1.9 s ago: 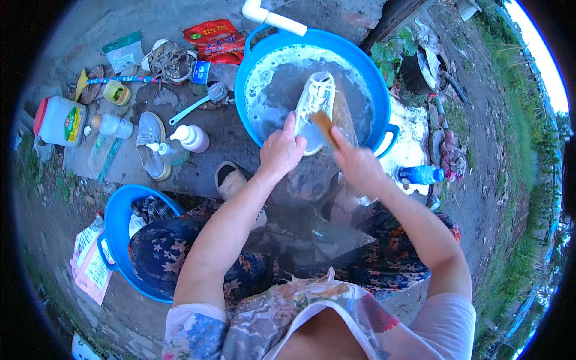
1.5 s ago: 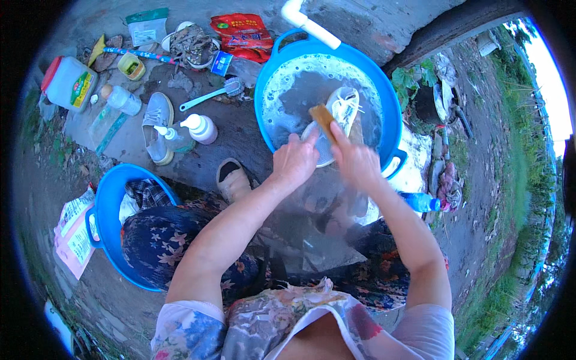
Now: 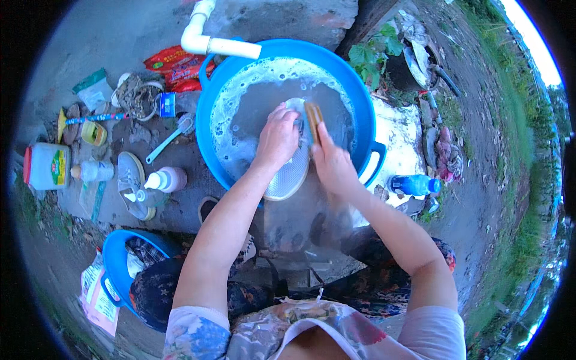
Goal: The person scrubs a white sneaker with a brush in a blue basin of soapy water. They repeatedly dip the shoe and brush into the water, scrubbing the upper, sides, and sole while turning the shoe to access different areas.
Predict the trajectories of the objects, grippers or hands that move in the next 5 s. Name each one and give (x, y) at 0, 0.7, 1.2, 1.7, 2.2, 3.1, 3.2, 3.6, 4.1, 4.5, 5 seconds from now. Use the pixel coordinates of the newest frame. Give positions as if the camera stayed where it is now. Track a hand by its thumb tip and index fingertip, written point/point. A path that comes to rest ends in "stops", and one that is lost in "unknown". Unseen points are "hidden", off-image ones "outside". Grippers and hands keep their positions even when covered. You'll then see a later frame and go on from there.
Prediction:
white mesh sneaker with laces: (293, 153) (296, 157) (299, 151) (299, 147) (290, 145) (286, 139) (277, 135) (262, 107) (287, 124) (303, 137) (301, 138)
wooden scrub brush: (316, 127) (304, 123) (303, 112) (305, 108) (295, 128) (344, 117) (350, 114) (346, 121) (341, 128) (293, 90) (292, 92)
left hand: (293, 127)/(297, 115) (297, 140)/(293, 129) (298, 142)/(297, 131) (297, 150)/(284, 139) (283, 153)/(273, 134) (274, 146)/(266, 140) (262, 139)/(259, 132) (250, 113)/(245, 108) (280, 143)/(269, 121) (294, 155)/(283, 129) (292, 156)/(281, 130)
right hand: (313, 142)/(322, 120) (308, 128)/(306, 107) (306, 125)/(304, 102) (306, 124)/(307, 99) (299, 143)/(299, 118) (334, 111)/(341, 107) (339, 109)/(344, 109) (332, 133)/(330, 131) (335, 121)/(337, 117) (293, 100)/(297, 80) (293, 109)/(298, 92)

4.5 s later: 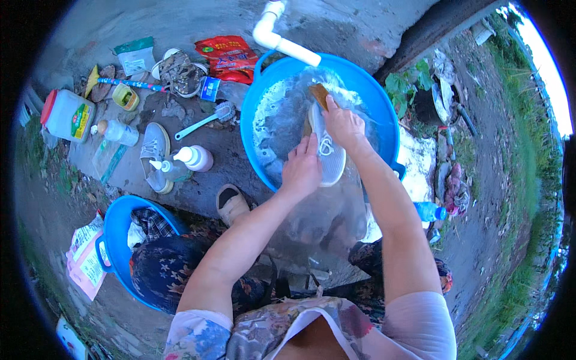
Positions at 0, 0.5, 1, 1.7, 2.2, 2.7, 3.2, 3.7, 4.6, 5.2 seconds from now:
white mesh sneaker with laces: (328, 147) (325, 147) (320, 149) (328, 149) (329, 149) (323, 147) (309, 146) (298, 114) (312, 126) (319, 146)
wooden scrub brush: (325, 103) (323, 105) (316, 122) (346, 112) (344, 106) (355, 151) (344, 136) (341, 141) (335, 122) (342, 128)
left hand: (317, 161)/(310, 137) (315, 162)/(308, 137) (308, 161)/(300, 139) (328, 133)/(324, 112) (330, 137)/(328, 119) (324, 124)/(324, 118) (318, 111)/(318, 110) (323, 122)/(318, 119) (327, 151)/(322, 134) (312, 168)/(305, 156)
right hand: (324, 112)/(330, 95) (322, 121)/(327, 106) (319, 132)/(322, 116) (341, 124)/(347, 112) (338, 121)/(348, 107) (355, 136)/(358, 131) (345, 125)/(349, 120) (341, 157)/(345, 142) (340, 138)/(343, 121) (340, 139)/(341, 123)

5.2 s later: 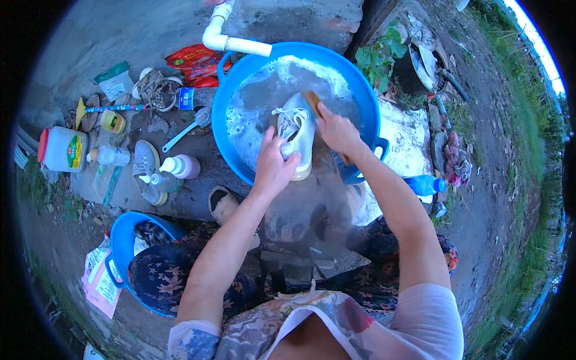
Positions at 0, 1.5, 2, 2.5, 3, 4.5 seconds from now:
white mesh sneaker with laces: (295, 133) (292, 133) (291, 134) (301, 129) (307, 128) (292, 130)
wooden scrub brush: (319, 111) (301, 112) (312, 121) (330, 106) (334, 100) (313, 112)
left hand: (290, 157)/(283, 146) (306, 172)/(301, 159) (307, 173)/(302, 160) (311, 170)/(306, 156) (311, 171)/(306, 158) (306, 169)/(300, 156)
right hand: (318, 123)/(317, 106) (307, 121)/(302, 106) (323, 125)/(319, 110) (332, 117)/(332, 108) (330, 114)/(331, 100) (318, 122)/(316, 106)

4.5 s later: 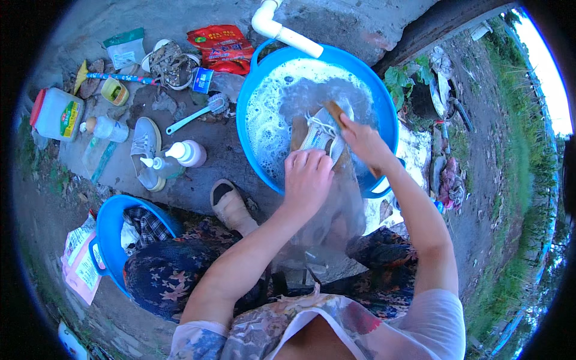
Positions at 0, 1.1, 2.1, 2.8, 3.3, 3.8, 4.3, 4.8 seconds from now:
white mesh sneaker with laces: (325, 135) (321, 133) (325, 142) (338, 125) (343, 108) (312, 97) (302, 96) (305, 99)
wooden scrub brush: (342, 121) (338, 133) (357, 125) (355, 130) (371, 128) (352, 140) (344, 87) (320, 107)
left hand: (331, 176)/(329, 163) (312, 156)/(303, 154) (321, 141)/(315, 140) (325, 115)/(323, 114) (342, 100)/(338, 102) (301, 79)/(312, 80) (302, 79)/(320, 78) (297, 84)/(316, 85)
right hand: (346, 132)/(346, 115) (346, 149)/(349, 131) (351, 144)/(369, 124) (337, 149)/(367, 131) (354, 145)/(375, 130) (349, 120)/(349, 122) (337, 100)/(348, 91) (325, 117)/(338, 101)

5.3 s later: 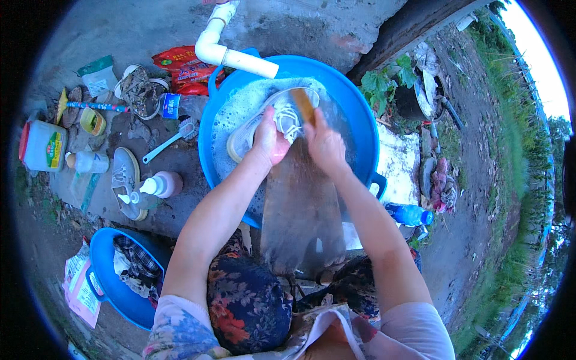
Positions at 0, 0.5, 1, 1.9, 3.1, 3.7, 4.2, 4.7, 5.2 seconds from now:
white mesh sneaker with laces: (276, 121) (273, 121) (273, 119) (249, 125) (254, 122) (256, 118) (256, 121) stops
wooden scrub brush: (307, 111) (314, 101) (277, 126) (290, 101) (273, 103) (286, 92) (269, 130) (285, 101) (287, 98)
left hand: (269, 105)/(289, 103) (272, 106)/(293, 106) (255, 107)/(280, 106) (282, 125)/(281, 117) (254, 109)/(272, 109) (244, 107)/(270, 103) (240, 114)/(264, 109) (245, 112)/(270, 110) (241, 108)/(270, 105)
right hand: (305, 125)/(319, 109) (305, 116)/(319, 105) (287, 139)/(299, 118) (298, 121)/(309, 103) (275, 125)/(285, 105) (283, 110)/(297, 94) (274, 138)/(284, 116) (284, 119)/(295, 99) (284, 118)/(298, 100)

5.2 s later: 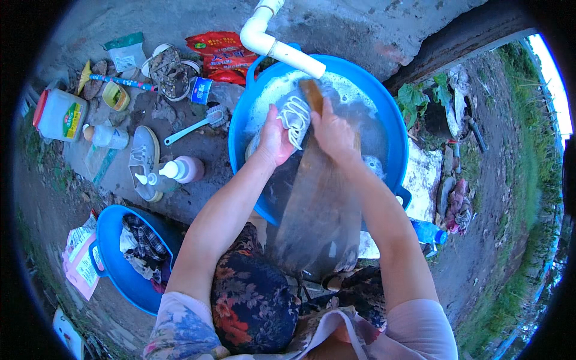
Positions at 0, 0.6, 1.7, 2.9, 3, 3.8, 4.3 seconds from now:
white mesh sneaker with laces: (285, 121) (275, 135) (278, 127) (294, 127) (294, 128) (295, 128) (322, 147)
wooden scrub brush: (315, 100) (296, 118) (286, 144) (332, 95) (333, 94) (306, 140) (355, 147)
left hand: (267, 105)/(297, 105) (270, 112)/(280, 111) (260, 115)/(272, 113) (286, 116)/(291, 114) (286, 116)/(291, 114) (287, 110)/(306, 113) (333, 134)/(324, 138)
right hand: (310, 120)/(325, 103) (305, 129)/(316, 111) (298, 161)/(303, 128) (330, 109)/(342, 100) (330, 113)/(342, 102) (315, 151)/(331, 126) (362, 159)/(364, 138)

